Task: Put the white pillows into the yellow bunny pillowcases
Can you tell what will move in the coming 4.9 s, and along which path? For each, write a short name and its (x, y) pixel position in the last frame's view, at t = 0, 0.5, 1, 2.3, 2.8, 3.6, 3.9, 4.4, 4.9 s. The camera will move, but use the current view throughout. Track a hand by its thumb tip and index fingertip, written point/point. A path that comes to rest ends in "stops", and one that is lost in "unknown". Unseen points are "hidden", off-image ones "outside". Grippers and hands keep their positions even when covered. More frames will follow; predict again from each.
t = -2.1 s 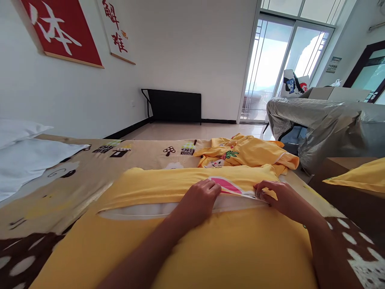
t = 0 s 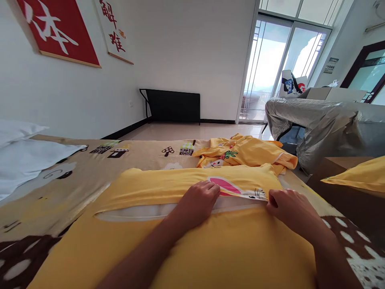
left hand: (216, 194)/(215, 201) (216, 194)/(214, 202) (227, 211)/(233, 211) (256, 204)/(250, 204) (250, 202)/(249, 206) (252, 202)/(248, 202) (252, 202)/(249, 202) stops
right hand: (276, 203)/(277, 211) (264, 202)/(265, 208) (259, 200)/(261, 206) (257, 197)/(259, 200) stops

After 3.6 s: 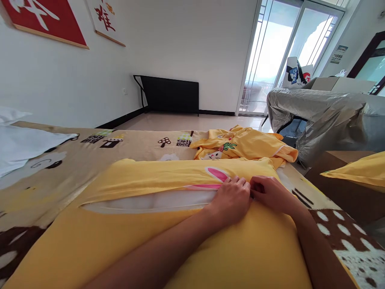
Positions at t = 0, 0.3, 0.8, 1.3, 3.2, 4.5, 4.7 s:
pillow in yellow bunny pillowcase: (180, 222) (181, 222) (181, 223) (182, 222) (213, 230) (182, 238) (181, 240)
left hand: (250, 195)/(246, 196) (251, 195)/(247, 196) (251, 197)/(247, 197) (251, 197)/(248, 199) (246, 202)/(238, 198) (101, 205)/(107, 210) (94, 204)/(107, 204)

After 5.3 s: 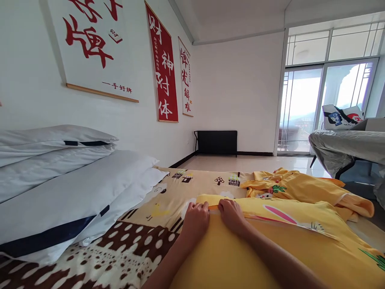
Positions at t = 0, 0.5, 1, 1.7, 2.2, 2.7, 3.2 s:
pillow in yellow bunny pillowcase: (265, 242) (275, 253) (281, 267) (280, 249) (260, 237) (279, 174) (267, 207)
left hand: (204, 209)/(206, 212) (197, 212)/(197, 211) (198, 222)/(195, 227) (170, 258)/(173, 266) unknown
right hand: (221, 205)/(220, 211) (220, 209)/(220, 215) (226, 230)/(221, 230) (247, 215)/(249, 213) (310, 190)/(317, 203) (375, 120)/outside (321, 183)/(332, 190)

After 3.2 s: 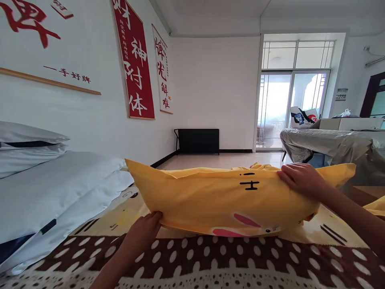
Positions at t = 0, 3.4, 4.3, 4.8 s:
pillow in yellow bunny pillowcase: (232, 201) (230, 235) (228, 239) (226, 244)
left hand: (159, 221)/(164, 220) (157, 210)/(159, 211) (204, 190)/(201, 194) unknown
right hand: (277, 174)/(285, 180) (303, 206)/(302, 207) (254, 192)/(254, 197) (273, 194)/(275, 200)

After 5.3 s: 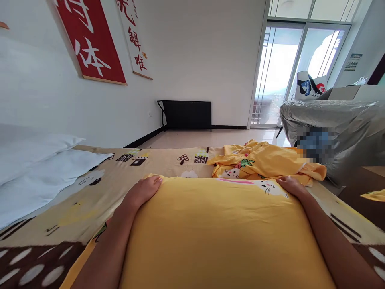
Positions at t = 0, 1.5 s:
left hand: (163, 179)/(163, 180) (206, 200)/(211, 187)

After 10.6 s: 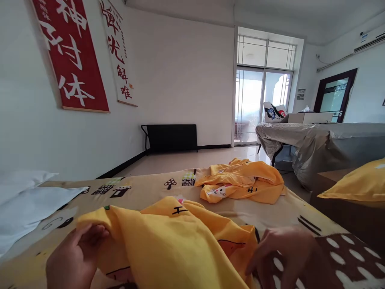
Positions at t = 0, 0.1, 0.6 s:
right hand: (268, 275)/(246, 252) (260, 260)/(242, 243) (249, 248)/(238, 231)

